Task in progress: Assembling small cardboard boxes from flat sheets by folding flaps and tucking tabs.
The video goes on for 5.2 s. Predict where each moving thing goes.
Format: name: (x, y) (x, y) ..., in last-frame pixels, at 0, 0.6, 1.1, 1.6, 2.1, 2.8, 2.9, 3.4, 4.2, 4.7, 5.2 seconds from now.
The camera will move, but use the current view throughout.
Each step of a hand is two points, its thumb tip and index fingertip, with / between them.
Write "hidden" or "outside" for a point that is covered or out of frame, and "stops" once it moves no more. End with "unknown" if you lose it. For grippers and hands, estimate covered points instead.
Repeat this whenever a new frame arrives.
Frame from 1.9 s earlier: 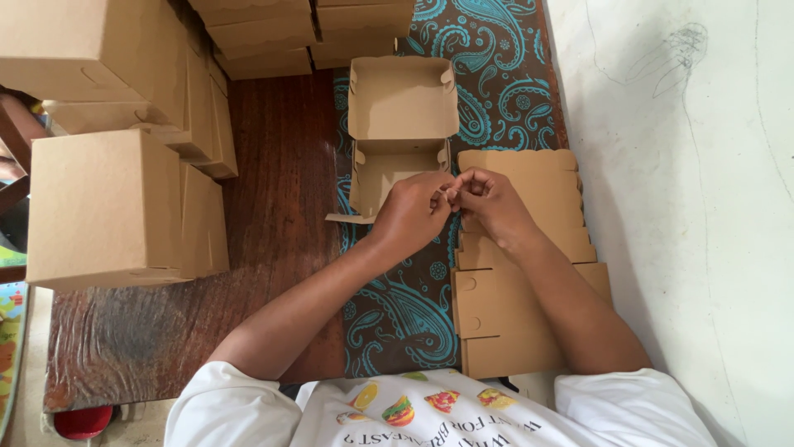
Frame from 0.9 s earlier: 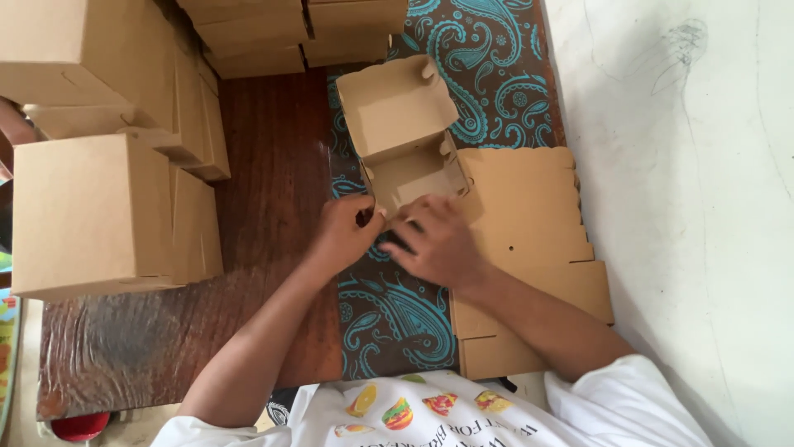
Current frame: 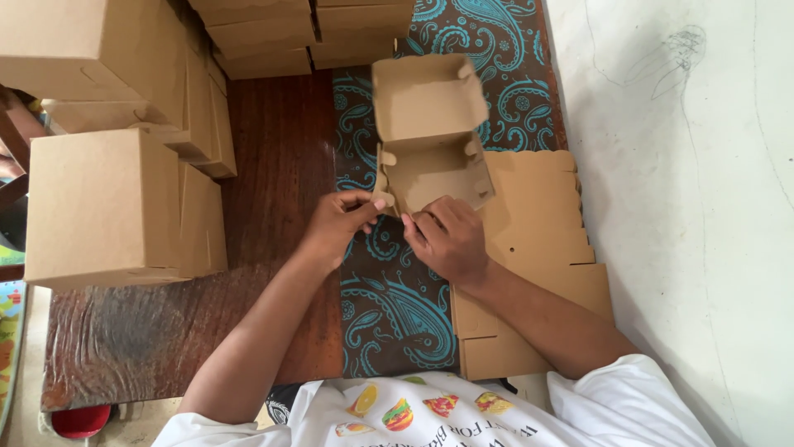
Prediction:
small cardboard box: (431, 139) (436, 145) (436, 145) (437, 144) (437, 147) (428, 148) (425, 146) (413, 152) (398, 166) (405, 168) (407, 170)
left hand: (382, 205)/(383, 206) (398, 212)/(393, 216) (392, 209)/(391, 214) (388, 214)/(388, 211) (393, 217)/(392, 213) (396, 215)/(391, 216) (397, 213)/(391, 215) (376, 192)/(356, 161) (359, 183)/(343, 154) (355, 178)/(343, 153) (359, 182)/(345, 140)
right hand: (408, 213)/(420, 220) (398, 220)/(402, 211) (400, 218)/(401, 215) (404, 214)/(403, 214) (402, 218)/(397, 216) (400, 221)/(391, 205) (402, 218)/(391, 205) (401, 226)/(377, 218) (452, 164)/(451, 136) (455, 163)/(460, 131) (460, 166)/(463, 130)

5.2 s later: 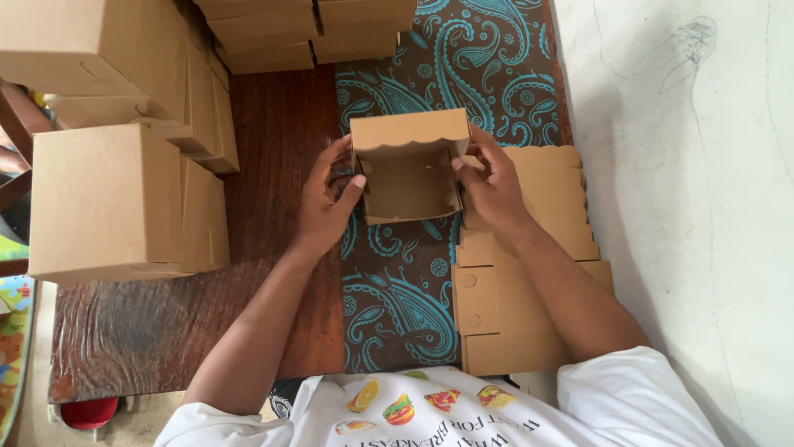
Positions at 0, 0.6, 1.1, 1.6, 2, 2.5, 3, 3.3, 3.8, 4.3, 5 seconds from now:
small cardboard box: (409, 166) (411, 172) (405, 170) (408, 172) (405, 170) (409, 178) (105, 219) (75, 186) (78, 162) (75, 153) (75, 153)
left hand: (361, 179)/(347, 137) (363, 191)/(363, 150) (373, 206)/(363, 172) (370, 209)/(368, 175) (368, 211)/(370, 176) (383, 227)/(370, 179) (148, 319)/(41, 291) (118, 244)/outside (136, 210)/outside (418, 268)/(413, 252) (463, 194)/(465, 167)
right hand: (463, 163)/(466, 126) (452, 174)/(454, 135) (445, 202)/(443, 165) (451, 205)/(448, 172) (450, 206)/(447, 175) (472, 207)/(461, 137) (495, 164)/(478, 126) (500, 163)/(478, 126) (496, 163)/(475, 128) (480, 165)/(486, 147) (485, 173)/(489, 165)

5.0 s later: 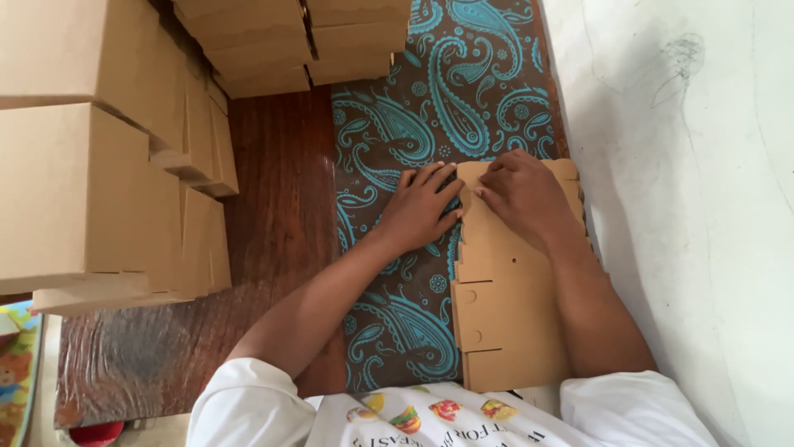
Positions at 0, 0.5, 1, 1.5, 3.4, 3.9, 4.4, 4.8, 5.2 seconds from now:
flat cardboard box sheet: (524, 273) (524, 272) (523, 271) (521, 275) (540, 133) (456, 224) (400, 218) (403, 238) (398, 223)
left hand: (458, 211)/(459, 184) (459, 210)/(462, 184) (459, 211)/(460, 175) (464, 219)/(469, 170) (365, 119)/(401, 124) (363, 128)/(404, 149) (354, 151)/(351, 160) (359, 179)/(363, 179) (353, 160)/(338, 144)
right hand: (479, 190)/(483, 182) (477, 184)/(483, 163) (490, 182)/(495, 173) (489, 189)/(487, 188) unknown

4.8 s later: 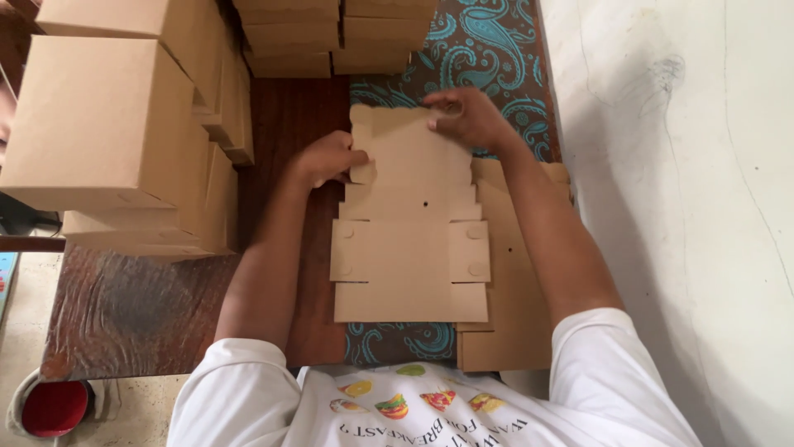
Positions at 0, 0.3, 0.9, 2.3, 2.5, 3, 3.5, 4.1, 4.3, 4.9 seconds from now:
flat cardboard box sheet: (411, 214) (406, 201) (415, 202) (414, 198) (412, 193) (406, 215) (407, 218) (409, 219) (410, 218) (408, 210)
left hand: (372, 158)/(374, 160) (366, 141)/(355, 123) (391, 149)/(395, 122) (442, 223)/(433, 184) (448, 227)/(434, 183) (441, 222)/(423, 199) (442, 222)/(422, 211) (417, 224)/(403, 203) (405, 220)/(397, 204) (392, 196)/(395, 190)
right hand: (428, 122)/(424, 101) (430, 114)/(420, 104) (443, 116)/(431, 116) (441, 122)/(433, 110) (453, 111)/(448, 109) (416, 197)/(417, 179) (392, 178)/(387, 164) (453, 268)/(436, 230) (415, 308)/(379, 258) (411, 261)/(401, 253)

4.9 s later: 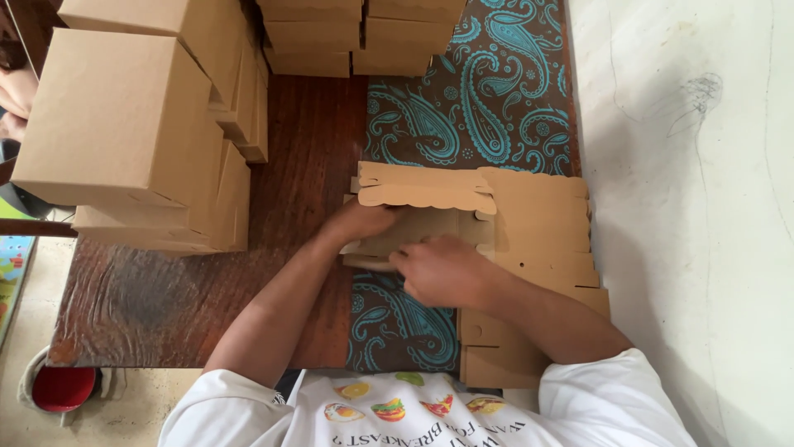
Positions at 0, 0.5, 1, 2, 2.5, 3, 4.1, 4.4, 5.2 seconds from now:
flat cardboard box sheet: (419, 221) (420, 217) (419, 215) (424, 160) (417, 156) (420, 155) (417, 156) (428, 160) (414, 205)
left hand: (404, 206)/(407, 199) (393, 246)/(404, 204) (389, 243)/(406, 200) (356, 135)/(390, 150) (382, 171)/(375, 135) (385, 176)/(368, 135) (380, 172)/(374, 138) (348, 155)/(380, 161) (382, 166)/(373, 176)
right hand: (419, 273)/(409, 264) (399, 239)/(429, 232) (426, 253)/(446, 227) (478, 154)/(486, 147) (398, 207)/(395, 180) (394, 206)/(402, 178) (500, 148)/(496, 129) (526, 122)/(512, 117) (464, 171)/(464, 152)

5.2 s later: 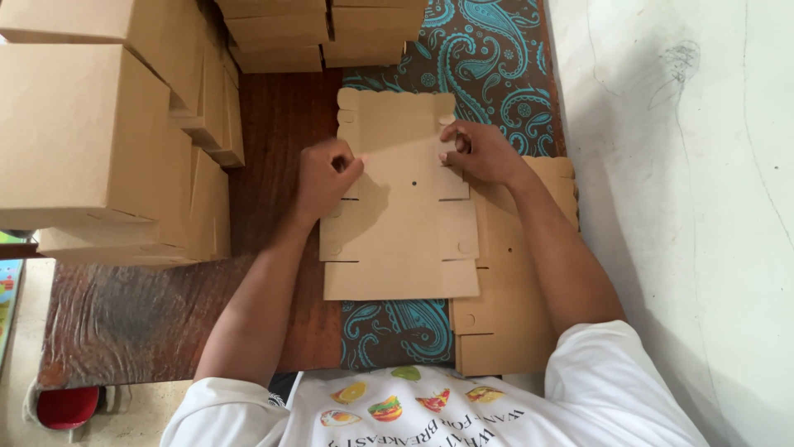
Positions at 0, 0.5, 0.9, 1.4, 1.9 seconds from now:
left hand: (362, 160)/(354, 170) (370, 144)/(362, 108) (378, 151)/(379, 105) (391, 150)/(380, 114) (390, 149)/(374, 114)
right hand: (448, 158)/(446, 138) (439, 142)/(446, 94) (436, 143)/(436, 96) (425, 143)/(428, 102) (480, 98)/(474, 75)

